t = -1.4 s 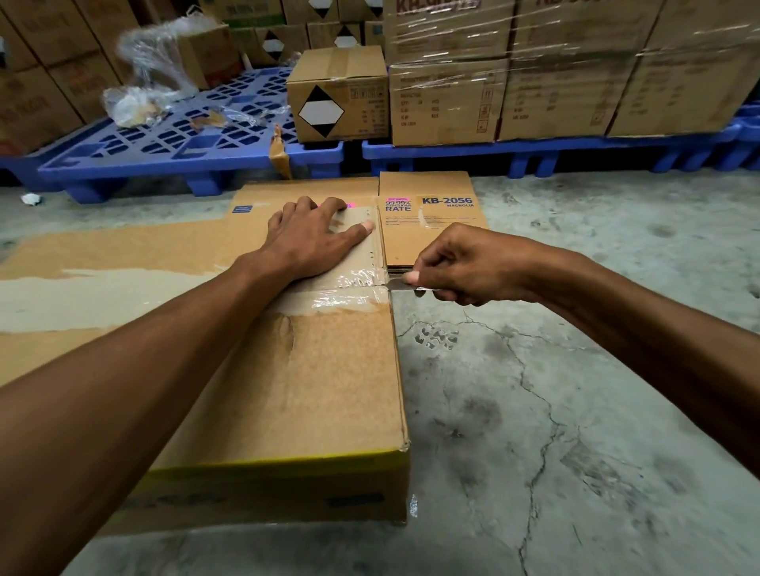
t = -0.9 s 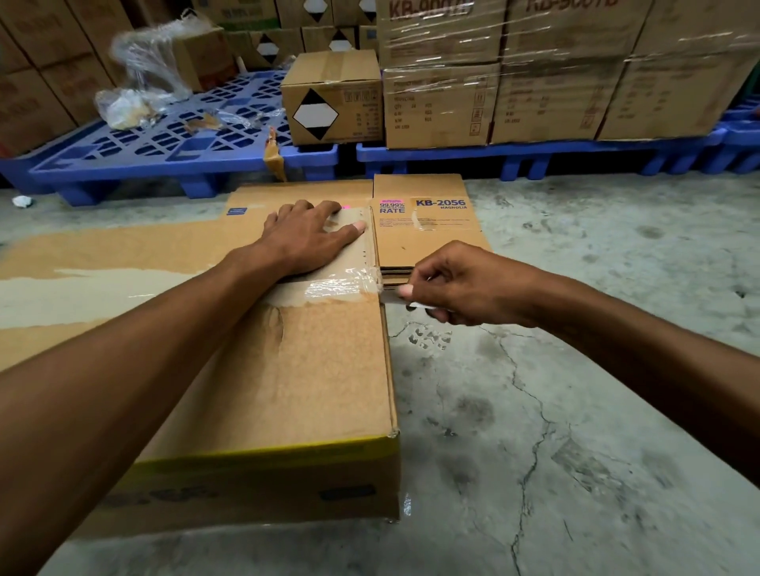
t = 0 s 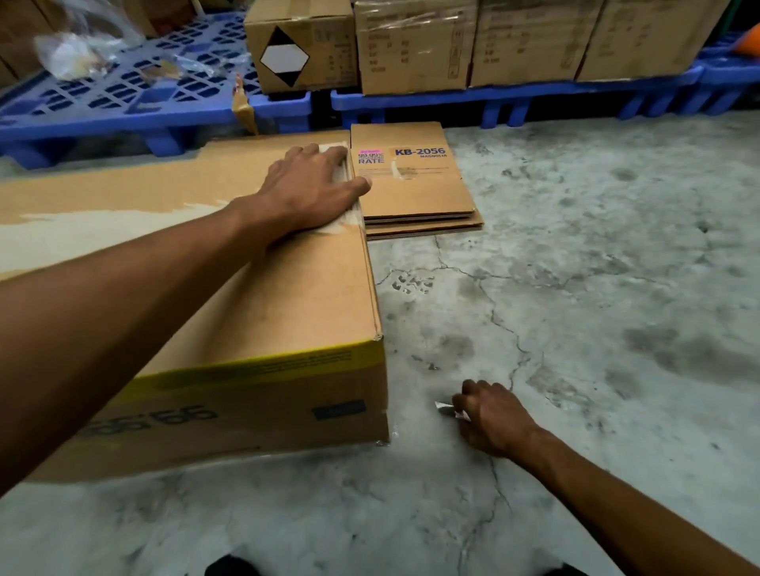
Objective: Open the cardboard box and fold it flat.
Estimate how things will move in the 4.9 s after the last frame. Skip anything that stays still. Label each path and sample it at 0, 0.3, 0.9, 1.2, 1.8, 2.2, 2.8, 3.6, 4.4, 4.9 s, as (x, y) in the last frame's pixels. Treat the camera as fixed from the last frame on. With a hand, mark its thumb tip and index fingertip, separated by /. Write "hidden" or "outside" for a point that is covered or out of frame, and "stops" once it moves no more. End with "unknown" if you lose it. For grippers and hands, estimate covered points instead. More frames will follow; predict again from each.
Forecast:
cardboard box with yellow stripe: (202, 291) (163, 302) (86, 317) (94, 316) (99, 268) (147, 281) (206, 105) (215, 185) (111, 64) (305, 267)
utility knife with white handle: (454, 411) (471, 414) stops
left hand: (370, 177)/(344, 143) (319, 188)/(308, 175) (200, 232)/(167, 212) (113, 227)/(66, 210) (133, 228)/(132, 263) (61, 234)/(66, 201) (21, 46)/(11, 39) (4, 101)/outside outside (170, 316)/(188, 320)
right hand: (462, 432)/(459, 414) (397, 203)/(395, 216) (204, 191)/(232, 239) (233, 226)/(235, 239) (194, 91)/(184, 86) (168, 218)/(201, 214) outside/(197, 8) (250, 137)/(282, 132) (384, 59)/(316, 29) (413, 301)/(377, 287)

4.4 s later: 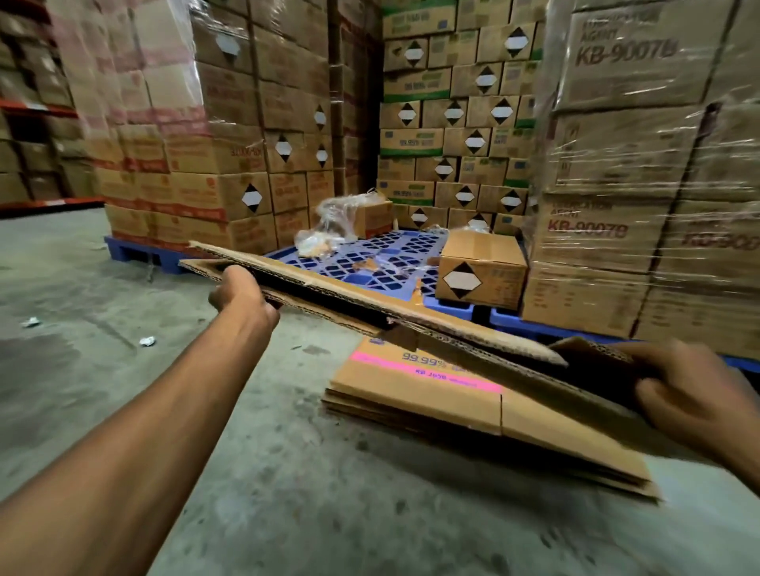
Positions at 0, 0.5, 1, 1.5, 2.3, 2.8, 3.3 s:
cardboard box with yellow stripe: (427, 333) (471, 491) (467, 464) (479, 493) (474, 389) stops
left hand: (249, 279)/(246, 270) (336, 489)/(341, 495) (360, 438)/(357, 438) (372, 506)/(372, 500) (404, 408)/(367, 405) (426, 412)/(409, 389) (433, 422)/(417, 399)
right hand: (638, 384)/(578, 347) outside/(548, 554) outside outside (533, 440)/(541, 465) (520, 449)/(523, 419) (523, 452)/(521, 423)

